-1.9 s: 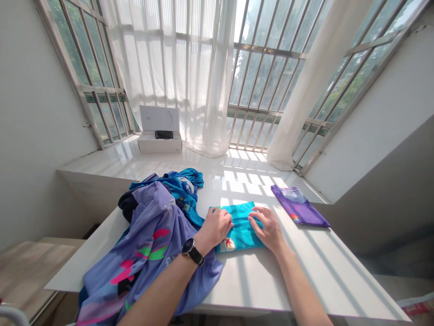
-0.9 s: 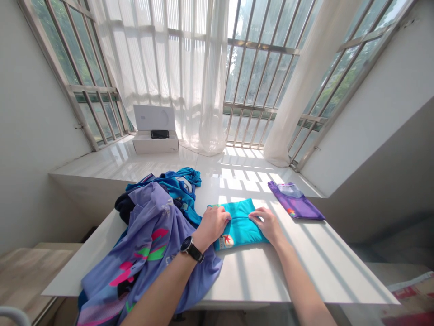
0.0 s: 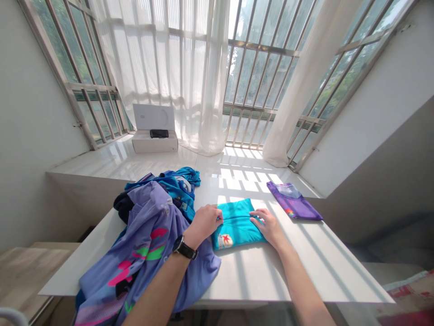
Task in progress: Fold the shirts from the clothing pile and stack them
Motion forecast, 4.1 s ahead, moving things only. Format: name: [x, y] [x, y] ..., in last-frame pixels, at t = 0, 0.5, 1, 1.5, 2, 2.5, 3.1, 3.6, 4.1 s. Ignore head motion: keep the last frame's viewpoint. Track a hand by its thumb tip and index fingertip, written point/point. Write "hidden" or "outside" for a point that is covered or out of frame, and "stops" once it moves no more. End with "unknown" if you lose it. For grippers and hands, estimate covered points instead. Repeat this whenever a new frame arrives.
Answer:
turquoise folded shirt: [236, 223] [236, 224] [236, 224] [237, 224] [236, 223] [234, 220] [229, 213] [246, 232] [277, 275]
left hand: [221, 219]/[221, 222] [212, 211]/[212, 213] [219, 222]/[219, 221] [227, 220]/[223, 219] [232, 221]/[229, 219] [225, 214]/[223, 216] [226, 216]/[230, 218] [251, 298]/[252, 239] [292, 323]/[286, 290]
right hand: [251, 217]/[249, 216] [252, 216]/[250, 216] [253, 216]/[251, 217] [254, 215]/[251, 217] [240, 218]/[237, 214] [243, 218]/[242, 219] [241, 220]/[240, 222] [293, 286]/[285, 274] outside/[281, 322]

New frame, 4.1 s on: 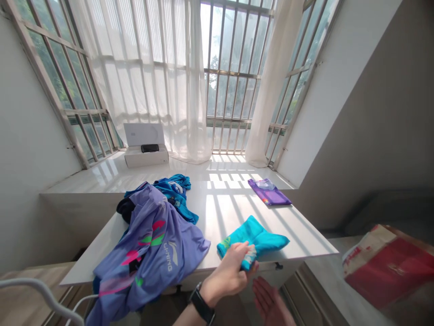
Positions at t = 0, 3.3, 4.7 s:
turquoise folded shirt: [251, 240] hidden [269, 187]
left hand: [259, 266]/[258, 250] [228, 208]/[227, 216] [229, 215]/[229, 217]

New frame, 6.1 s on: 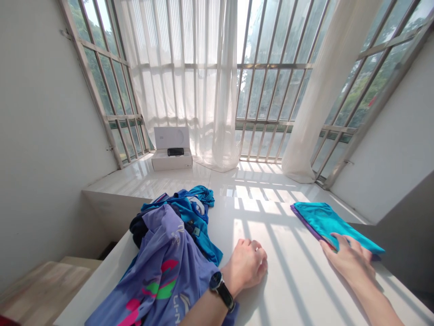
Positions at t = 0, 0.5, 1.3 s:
left hand: [264, 262]/[263, 261] [265, 263]/[263, 261] [257, 246]/[260, 247]
right hand: [324, 238]/[333, 234] [323, 238]/[330, 234] [257, 225]/[256, 222]

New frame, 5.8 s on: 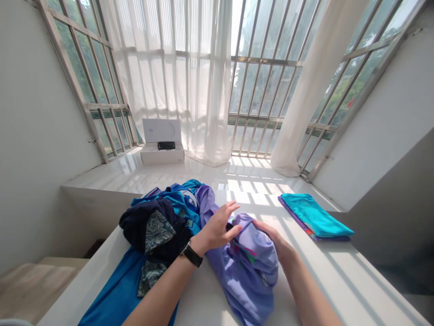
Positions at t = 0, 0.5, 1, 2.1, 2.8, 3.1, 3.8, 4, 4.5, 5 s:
lavender printed T-shirt: [244, 258] [251, 263] [253, 267] [240, 251] [243, 241] [243, 241] [241, 248] [239, 253] [238, 249] [225, 238]
left hand: [237, 227]/[239, 207] [239, 243]/[223, 247] [222, 236]/[218, 234] [234, 222]/[232, 215] [235, 222]/[227, 210] [225, 210]/[216, 204] [239, 218]/[235, 212] [235, 218]/[231, 209] [231, 224]/[231, 223] [208, 202]/[208, 201]
right hand: [253, 220]/[250, 223] [292, 248]/[262, 235] unknown

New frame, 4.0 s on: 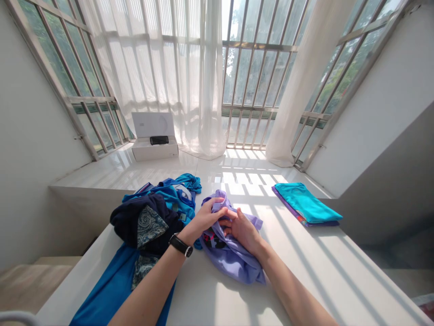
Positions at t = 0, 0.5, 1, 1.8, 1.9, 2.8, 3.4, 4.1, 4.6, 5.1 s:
lavender printed T-shirt: [232, 243] [231, 239] [218, 229] [275, 315] [290, 323] [246, 286] [246, 258] [246, 258] [245, 272] [252, 276]
left hand: [228, 209]/[225, 201] [224, 215]/[224, 214] [201, 195]/[201, 194] [237, 296]/[236, 274] [238, 314]/[236, 281] [234, 234]/[227, 223] [238, 216]/[228, 202] [231, 252]/[231, 236] [205, 311]/[203, 278] [201, 325]/[206, 304]
right hand: [237, 208]/[218, 216] [233, 223]/[237, 195] [237, 213]/[241, 215] [318, 252]/[299, 256] unknown

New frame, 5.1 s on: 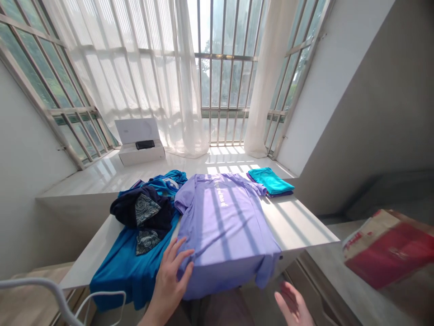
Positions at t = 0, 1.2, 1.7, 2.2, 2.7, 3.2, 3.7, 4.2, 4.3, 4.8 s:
lavender printed T-shirt: [224, 228] [222, 240] [227, 236] [231, 232] [235, 223] [230, 220] [229, 223] [229, 221] [229, 220] [224, 215]
left hand: [190, 262]/[193, 253] [163, 282]/[170, 268] unknown
right hand: [275, 286]/[281, 280] [290, 262]/[287, 260] unknown

